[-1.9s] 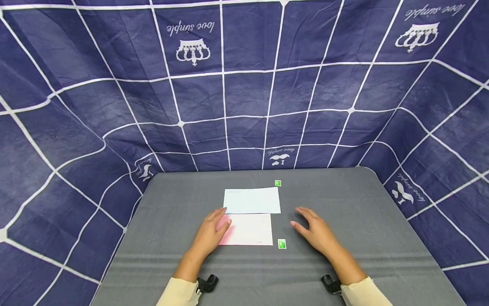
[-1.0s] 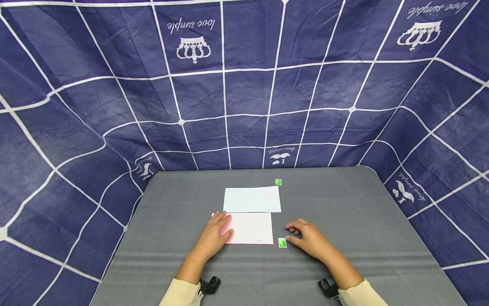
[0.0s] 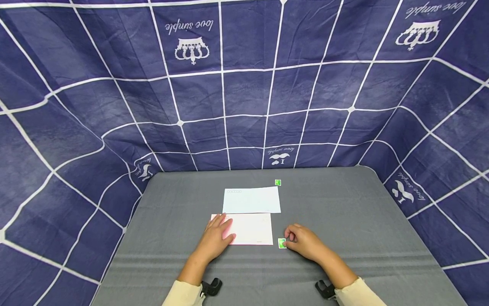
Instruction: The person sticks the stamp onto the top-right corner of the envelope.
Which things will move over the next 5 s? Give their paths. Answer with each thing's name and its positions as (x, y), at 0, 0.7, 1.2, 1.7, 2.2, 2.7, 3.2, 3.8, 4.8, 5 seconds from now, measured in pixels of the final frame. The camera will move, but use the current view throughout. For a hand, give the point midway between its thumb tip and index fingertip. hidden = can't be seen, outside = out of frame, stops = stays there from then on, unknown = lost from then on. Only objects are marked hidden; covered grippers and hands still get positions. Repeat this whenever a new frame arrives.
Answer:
green postage stamp: (282, 243) (282, 243) (281, 239) (281, 233) (279, 228) (275, 224) (270, 222) (264, 219) (259, 217) (259, 217)
right hand: (284, 245) (285, 244) (284, 241) (284, 235) (283, 230) (279, 226) (272, 223) (266, 220) (262, 218) (261, 218)

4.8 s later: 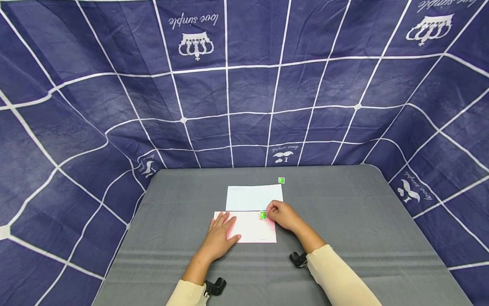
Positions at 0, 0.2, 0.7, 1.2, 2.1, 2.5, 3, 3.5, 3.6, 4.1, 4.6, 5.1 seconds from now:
right hand: (266, 216) (265, 216) (264, 216) (264, 216) (264, 216) (265, 215) (265, 215) (267, 212) (268, 210) (275, 204) (282, 195) (284, 187)

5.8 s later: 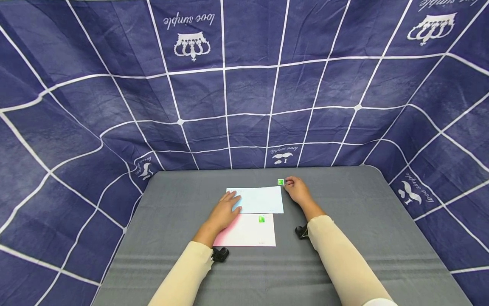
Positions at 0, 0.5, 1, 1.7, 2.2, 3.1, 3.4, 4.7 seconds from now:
green postage stamp: (280, 182) (280, 182) (281, 182) (282, 179) (284, 179) (286, 181) (282, 183) (273, 190)
right hand: (284, 183) (283, 183) (283, 184) (284, 185) (286, 184) (287, 184) (284, 186) (275, 192)

